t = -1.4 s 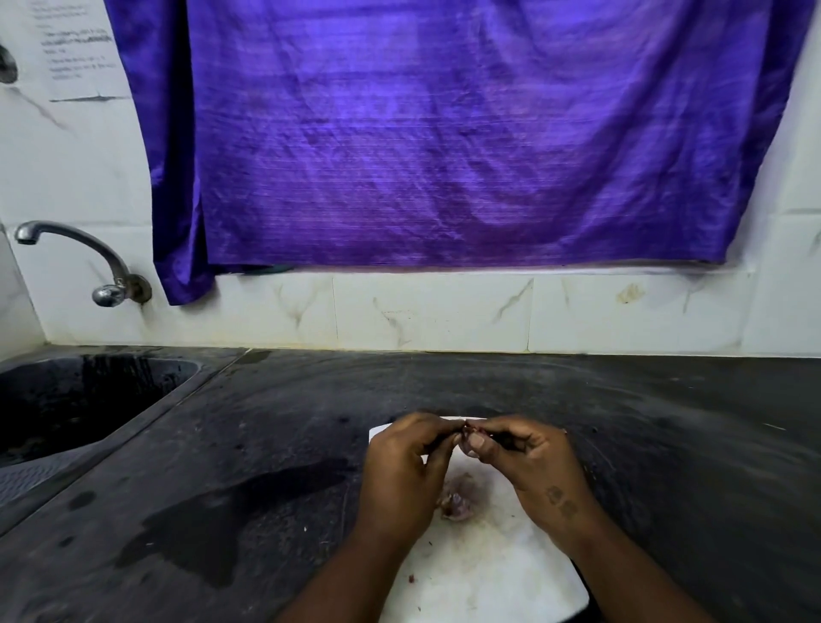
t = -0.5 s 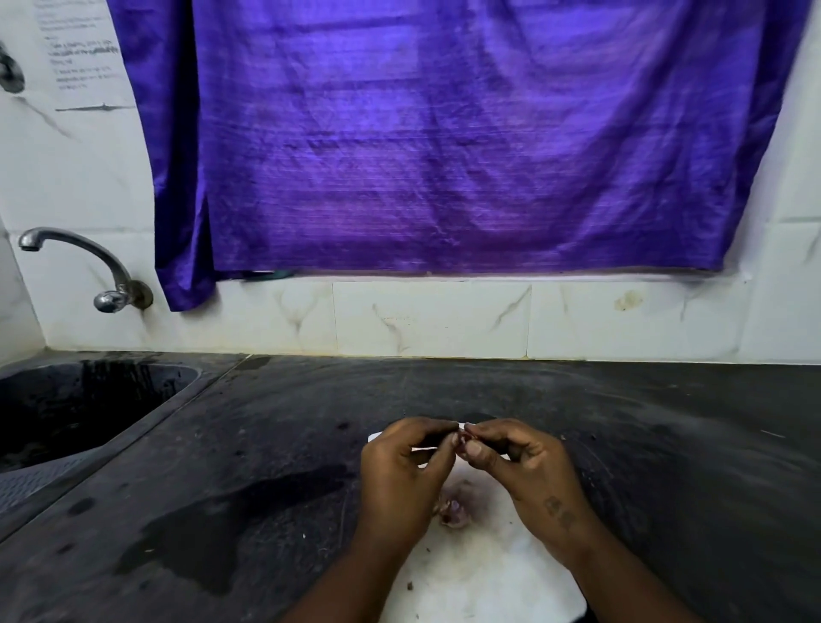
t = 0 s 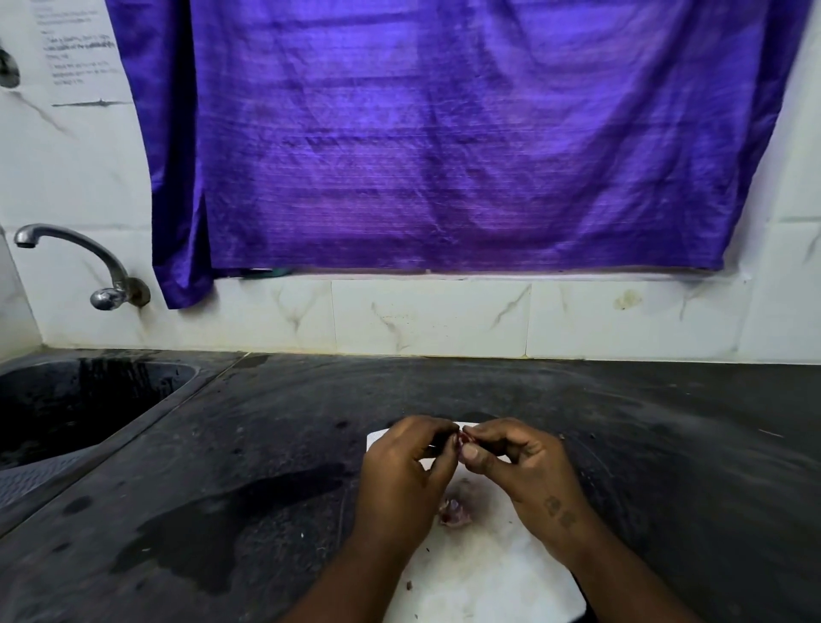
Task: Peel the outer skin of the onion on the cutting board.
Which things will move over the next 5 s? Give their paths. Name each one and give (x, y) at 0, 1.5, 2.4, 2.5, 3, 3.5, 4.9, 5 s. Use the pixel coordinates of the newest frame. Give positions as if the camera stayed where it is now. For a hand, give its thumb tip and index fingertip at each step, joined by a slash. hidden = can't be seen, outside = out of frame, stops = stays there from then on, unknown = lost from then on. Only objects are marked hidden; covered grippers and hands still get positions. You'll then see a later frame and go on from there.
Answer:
small purple onion: (464, 444) (461, 441) (466, 437) (463, 439) (478, 427) (470, 427) (474, 434) (476, 432)
left hand: (450, 439)/(459, 432) (452, 434)/(467, 429) (460, 436)/(465, 430) (459, 439)/(463, 434) (433, 441)/(447, 432) (473, 445)/(458, 441) (456, 482)/(471, 447) (459, 468)/(471, 445)
right hand: (469, 451)/(466, 434) (468, 446)/(463, 434) (467, 442)/(464, 428) (465, 446)/(463, 429) (494, 421)/(479, 420) (478, 432)/(476, 426) (471, 447)/(479, 428) (475, 440)/(480, 425)

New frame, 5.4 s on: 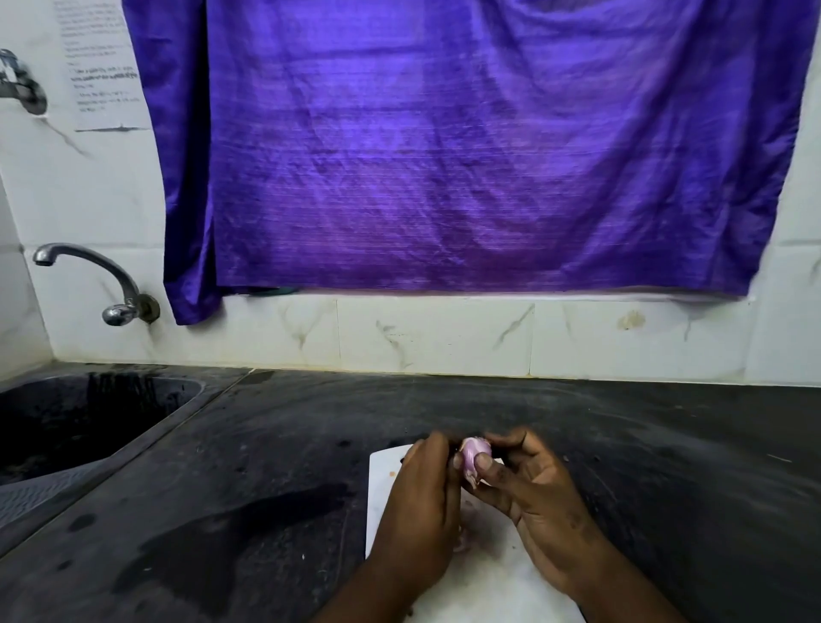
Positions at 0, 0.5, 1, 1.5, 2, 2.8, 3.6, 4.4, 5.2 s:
left hand: (459, 453)/(469, 467) (444, 455)/(449, 471) (448, 462)/(458, 457) (471, 464)/(464, 465) (466, 475)/(461, 484) (438, 462)/(458, 460) (470, 490)/(464, 469) (462, 457)/(466, 444) (465, 463)/(468, 457)
right hand: (478, 468)/(480, 448) (477, 467)/(470, 448) (493, 450)/(479, 430) (475, 466)/(480, 446) (473, 471)/(478, 455) (495, 454)/(486, 437) (473, 473)/(470, 454) (473, 472)/(474, 447) (465, 471)/(462, 446)

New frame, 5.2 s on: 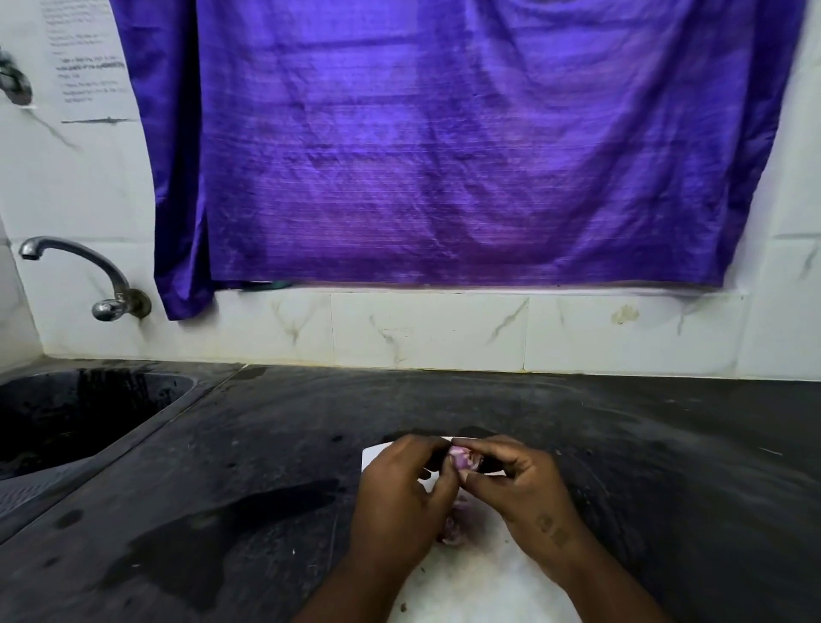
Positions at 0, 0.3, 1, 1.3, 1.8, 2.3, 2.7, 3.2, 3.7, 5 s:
left hand: (456, 457)/(459, 451) (443, 456)/(457, 449) (455, 451)/(467, 441) (449, 448)/(460, 454) (445, 444)/(459, 448) (420, 448)/(428, 450) (427, 458)/(446, 446) (447, 451)/(455, 443) (448, 463)/(441, 458) (443, 456)/(444, 447)
right hand: (456, 465)/(453, 440) (459, 471)/(455, 442) (469, 458)/(462, 437) (471, 459)/(460, 438) (474, 457)/(462, 435) (475, 458)/(463, 438) (470, 453)/(463, 436) (459, 465)/(457, 434) (461, 474)/(458, 448) (461, 461)/(454, 440)

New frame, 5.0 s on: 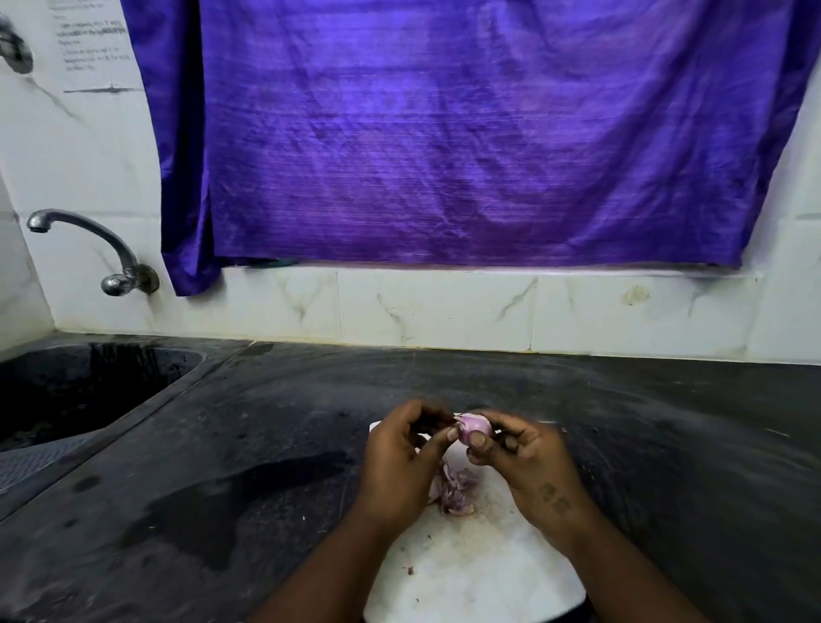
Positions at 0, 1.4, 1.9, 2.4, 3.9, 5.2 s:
left hand: (451, 430)/(452, 421) (448, 427)/(457, 419) (448, 432)/(452, 421) (452, 433)/(452, 433) (439, 413)/(446, 435) (437, 420)/(433, 437)
right hand: (469, 434)/(463, 414) (468, 443)/(466, 419) (479, 431)/(475, 411) (471, 443)/(464, 418) (476, 429)/(477, 407) (491, 418)/(476, 402)

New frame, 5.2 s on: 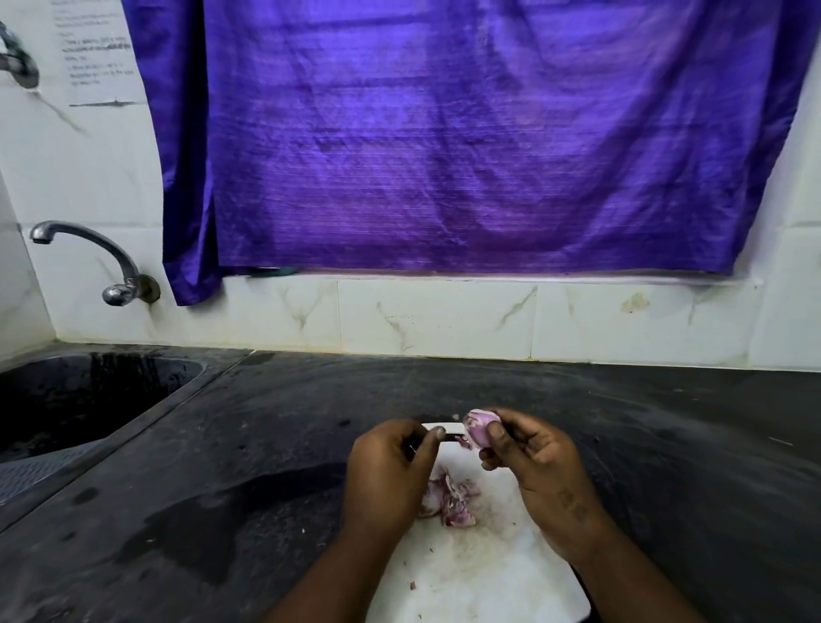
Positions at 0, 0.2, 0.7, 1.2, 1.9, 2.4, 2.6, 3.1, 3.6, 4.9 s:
small purple onion: (482, 428) (480, 430) (474, 434) (474, 447) (475, 450) (481, 439) (480, 439) (477, 450) (480, 449) (474, 451)
left hand: (437, 430)/(433, 448) (435, 446)/(447, 415) (467, 452)/(462, 435) (453, 431)/(465, 410) (453, 442)/(453, 441) (463, 445)/(463, 415) (462, 451)/(460, 425) (452, 444)/(460, 439) (456, 445)/(464, 438) (462, 454)/(459, 436)
right hand: (491, 429)/(476, 412) (491, 429)/(475, 412) (475, 444)/(476, 419) (464, 453)/(466, 413) (463, 460)/(469, 441) (482, 434)/(477, 426) (481, 436)/(477, 429) (469, 448)/(472, 439) (470, 452)/(475, 439) (468, 469)/(467, 438)

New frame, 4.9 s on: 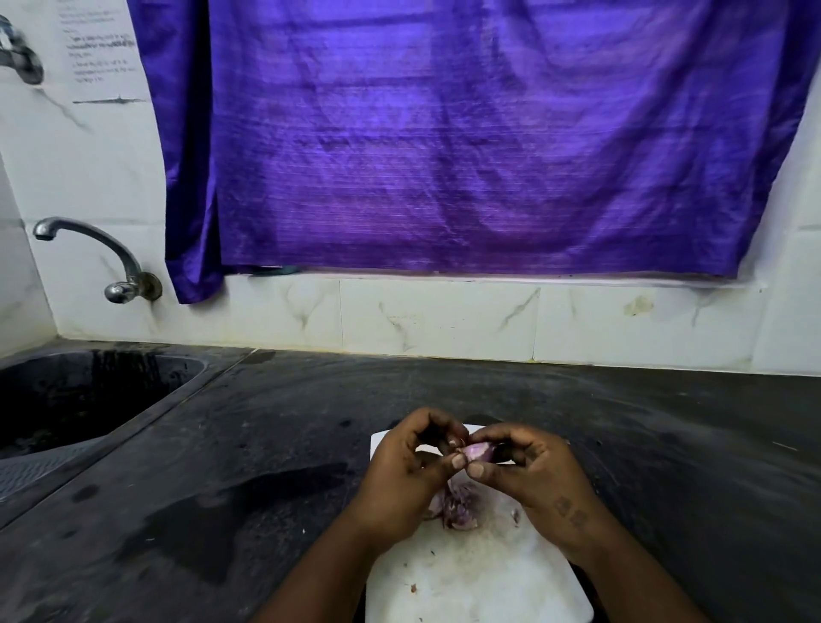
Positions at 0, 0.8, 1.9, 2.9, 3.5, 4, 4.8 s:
left hand: (464, 456)/(462, 438) (468, 448)/(474, 432) (442, 434)/(465, 422) (464, 436)/(466, 420) (443, 436)/(459, 442) (461, 451)/(465, 439) (460, 472)/(464, 463)
right hand: (470, 471)/(469, 440) (470, 469)/(486, 432) (459, 473)/(468, 439) (466, 472)/(477, 437) (477, 446)/(478, 438) (470, 448)/(461, 419) (481, 457)/(457, 421)

